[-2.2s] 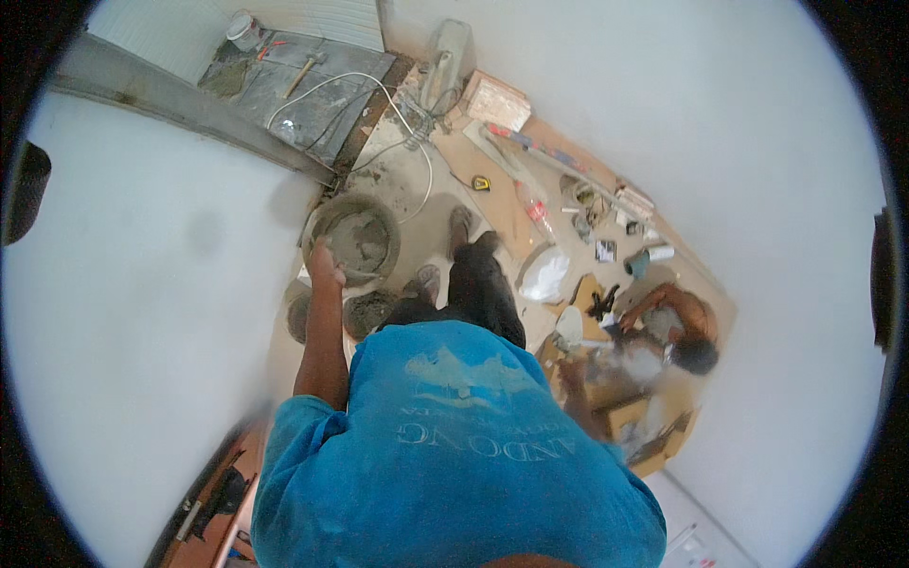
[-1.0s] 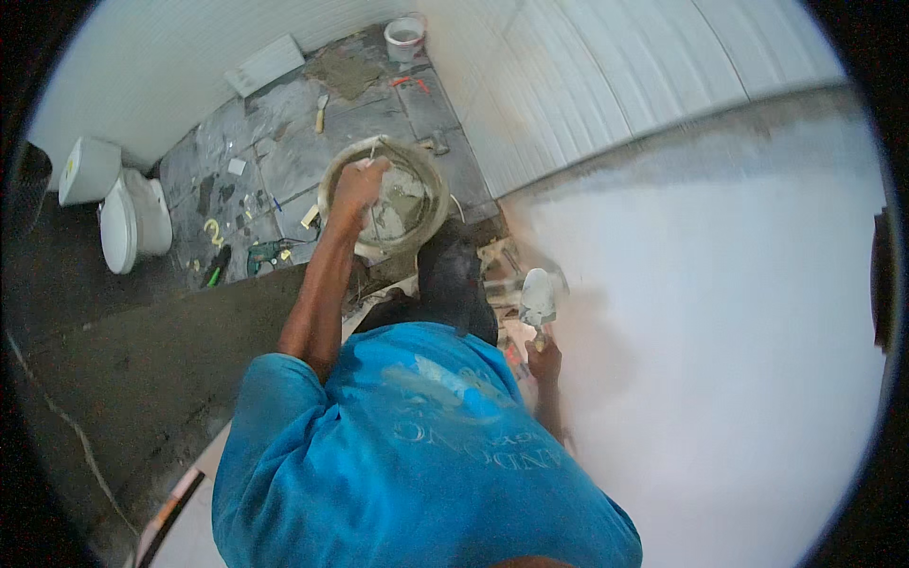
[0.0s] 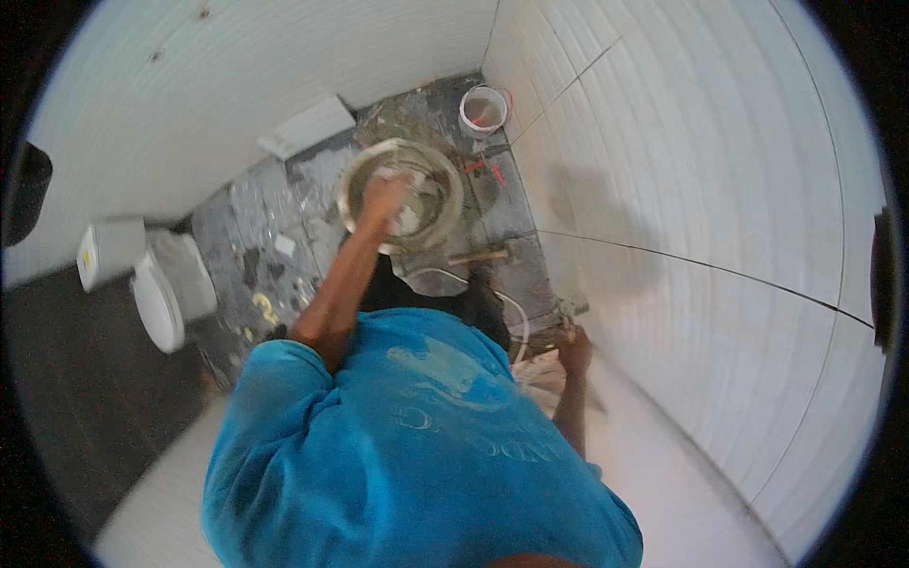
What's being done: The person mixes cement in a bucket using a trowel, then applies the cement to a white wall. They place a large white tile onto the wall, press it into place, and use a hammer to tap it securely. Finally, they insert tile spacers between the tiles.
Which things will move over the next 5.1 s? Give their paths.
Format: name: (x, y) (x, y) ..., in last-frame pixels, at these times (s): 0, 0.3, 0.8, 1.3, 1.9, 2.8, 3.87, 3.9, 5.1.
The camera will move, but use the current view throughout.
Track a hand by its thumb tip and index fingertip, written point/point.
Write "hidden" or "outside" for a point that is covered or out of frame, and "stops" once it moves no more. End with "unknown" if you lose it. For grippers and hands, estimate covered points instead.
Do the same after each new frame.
cement bucket: (402, 196) (420, 162) (460, 179) (481, 193) stops
wooden-handled cement trowel: (567, 312) (506, 361) (438, 317) (480, 245) (483, 210) (480, 204) (506, 230) stops
left hand: (408, 174)/(404, 189) (445, 180)/(440, 185) (461, 198)/(451, 202) (475, 199)/(475, 200) (469, 173)/(472, 174) (469, 177)/(474, 174) stops
right hand: (556, 335)/(571, 330) (473, 384)/(478, 390) (414, 333)/(414, 340) (466, 260)/(474, 265) (478, 226)/(481, 227) (475, 218)/(477, 219) (509, 238)/(515, 239) stops

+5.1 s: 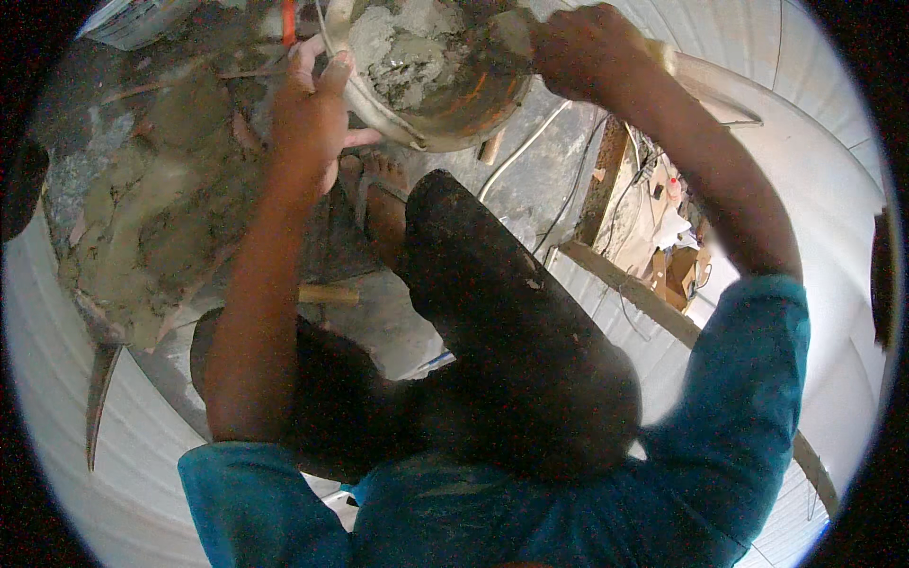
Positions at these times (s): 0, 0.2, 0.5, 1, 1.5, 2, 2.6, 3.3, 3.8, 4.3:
cement bucket: (428, 60) (426, 55) (434, 52) (424, 58) (426, 55) (428, 48) (440, 40) (441, 32) (444, 22) (449, 15)
wooden-handled cement trowel: (513, 40) (486, 92) (467, 51) (446, 59) (496, 39) (466, 62) (484, 82) (448, 33) (494, 28) (452, 15)
left hand: (346, 55)/(340, 42) (350, 54)/(338, 37) (352, 53)/(340, 38) (340, 57)/(332, 43) (336, 59)/(332, 42) (345, 50)/(338, 33) (355, 37)/(345, 24) (356, 31)/(346, 13) (354, 18)/(348, 2) (360, 10)/outside
right hand: (541, 62)/(545, 51) (506, 84)/(512, 89) (503, 85)/(500, 72) (499, 96)/(484, 85) (518, 88)/(519, 76) (533, 96)/(534, 84) (505, 81)/(509, 89) (501, 84)/(488, 66) (525, 71)/(518, 59) (503, 65)/(498, 63)

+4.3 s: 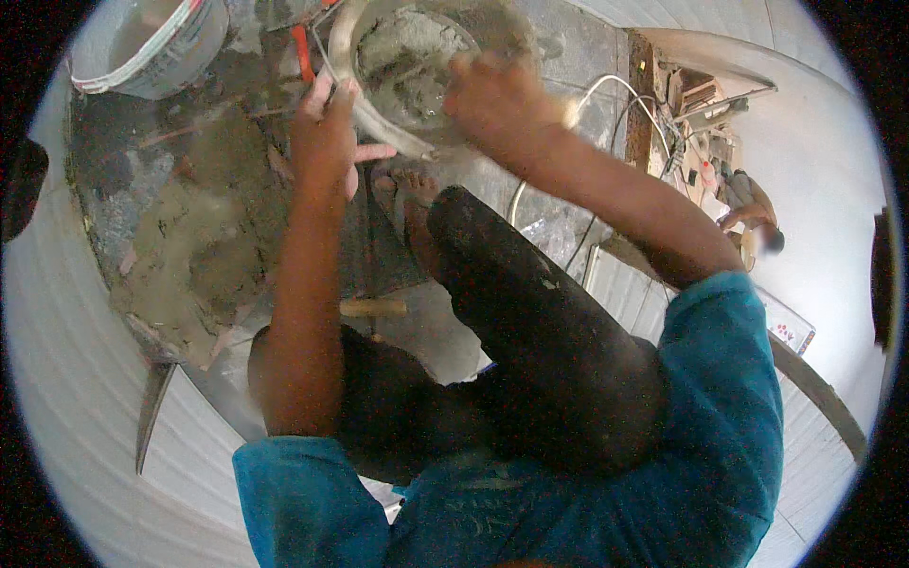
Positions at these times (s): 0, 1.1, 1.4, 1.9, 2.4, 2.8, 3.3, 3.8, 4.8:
cement bucket: (430, 70) (438, 68) (440, 62) (438, 58) (437, 53) (433, 50) (438, 51) (432, 52) (435, 44)
wooden-handled cement trowel: (433, 68) (490, 71) (494, 52) (440, 72) (483, 50) (435, 42) (502, 10) (462, 93) (494, 45)
left hand: (351, 84)/(343, 63) (363, 67)/(351, 51) (357, 66)/(348, 50) (358, 64)/(350, 49) (359, 61)/(353, 47) (354, 60)/(349, 47) (358, 57)/(348, 45) (355, 60)/(346, 44) (375, 54)/(365, 43)
right hand: (487, 107)/(484, 104) (527, 76)/(527, 70) (516, 91)/(518, 77) (494, 102)/(484, 91) (515, 77)/(510, 66) (480, 76)/(480, 70) (562, 40)/(560, 27) (485, 84)/(493, 113) (544, 73)/(510, 56)

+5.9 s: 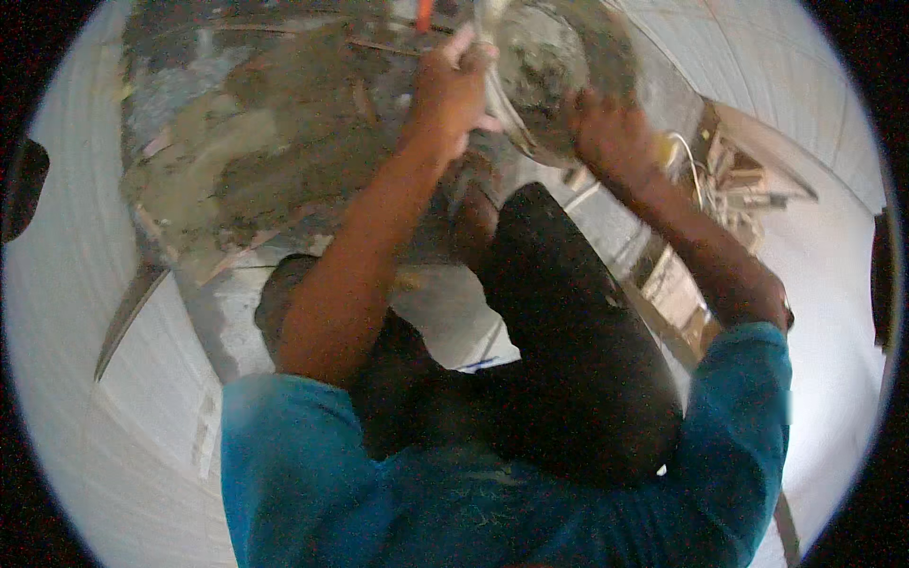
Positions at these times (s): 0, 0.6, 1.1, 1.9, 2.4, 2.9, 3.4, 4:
cement bucket: (555, 74) (572, 70) (557, 80) (548, 78) (555, 90) (559, 95) (572, 89) (569, 89)
wooden-handled cement trowel: (558, 94) (644, 133) (579, 205) (668, 134) (593, 104) (585, 103) (579, 106) (588, 81)
left hand: (492, 50)/(476, 34) (501, 44)/(493, 44) (484, 42)/(478, 52) (476, 46)/(473, 56) (485, 59)/(478, 50) (500, 65)/(491, 56) (511, 58)/(497, 48) (509, 56)/(496, 45)
right hand: (591, 125)/(585, 108) (673, 202)/(670, 171) (572, 251)/(582, 239) (701, 198)/(702, 196) (610, 127)/(624, 128) (596, 129)/(612, 127) (595, 128)/(611, 123) (605, 103)/(617, 105)

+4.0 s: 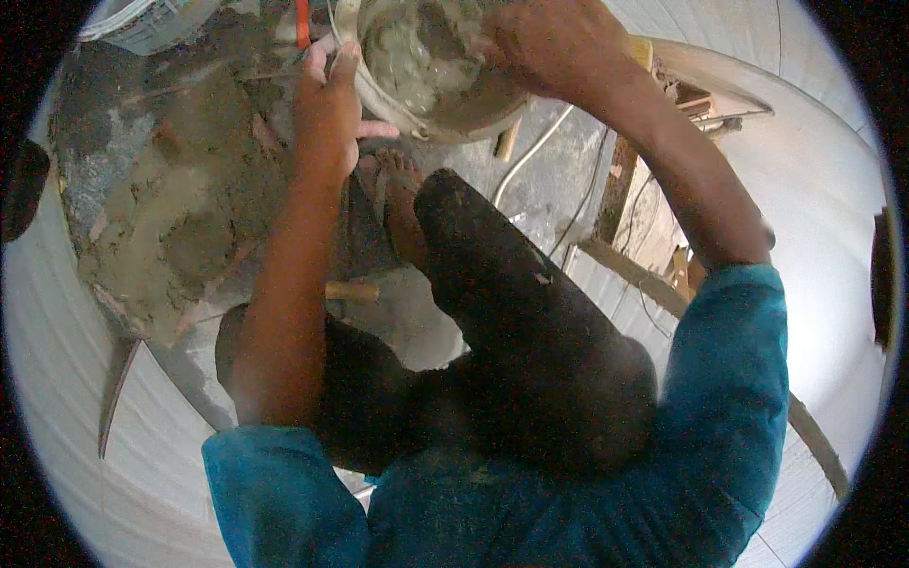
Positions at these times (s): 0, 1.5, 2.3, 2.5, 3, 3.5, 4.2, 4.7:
cement bucket: (436, 55) (448, 35) (448, 35) (448, 35) (448, 35) (448, 35) (448, 35) (443, 55)
wooden-handled cement trowel: (457, 40) (444, 88) (208, 201) (187, 224) (189, 223) (272, 184) (521, 43) (457, 64)
left hand: (357, 45)/(351, 39) (305, 76)/(317, 72) (358, 289)/(328, 289) (307, 321)/(270, 327) (249, 492)/(199, 474) (241, 440)/(202, 441) (287, 123)/(280, 98) (401, 75)/(375, 40)
right hand: (481, 57)/(499, 55) (503, 102)/(504, 111) (237, 214)/(232, 191) (213, 232)/(206, 210) (180, 222)/(187, 183) (301, 175)/(319, 142) (567, 86)/(573, 66) (511, 109)/(490, 86)

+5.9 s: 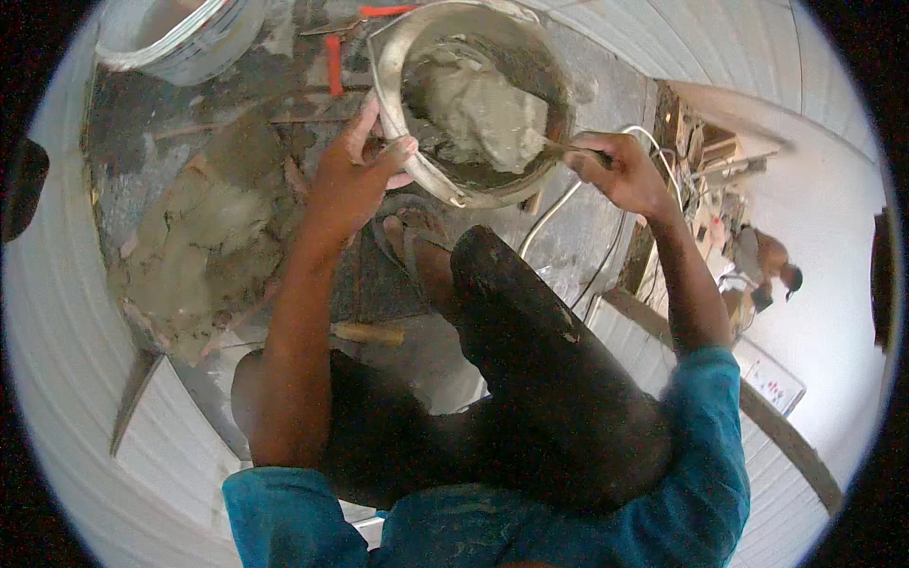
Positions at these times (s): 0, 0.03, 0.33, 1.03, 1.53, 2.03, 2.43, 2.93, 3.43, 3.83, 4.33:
wooden-handled cement trowel: (514, 131) (517, 126) (521, 112) (219, 246) (239, 237) (247, 262) (205, 321) (207, 251) (279, 210) (325, 212) (251, 287)
left hand: (407, 132)/(378, 93) (405, 130)/(377, 93) (523, 352)/(538, 323) (478, 567)/outside outside outside outside/(535, 563) outside outside outside (582, 565)/(561, 554)
right hand: (567, 162)/(565, 154) (573, 160)/(570, 151) (609, 146)/(599, 129) (244, 270)/(236, 238) (261, 272)/(276, 245) (276, 265)/(288, 275) (222, 330)/(240, 322) (222, 274)/(240, 248) (301, 240)/(314, 222) (352, 248)/(366, 225) (274, 292)/(289, 304)

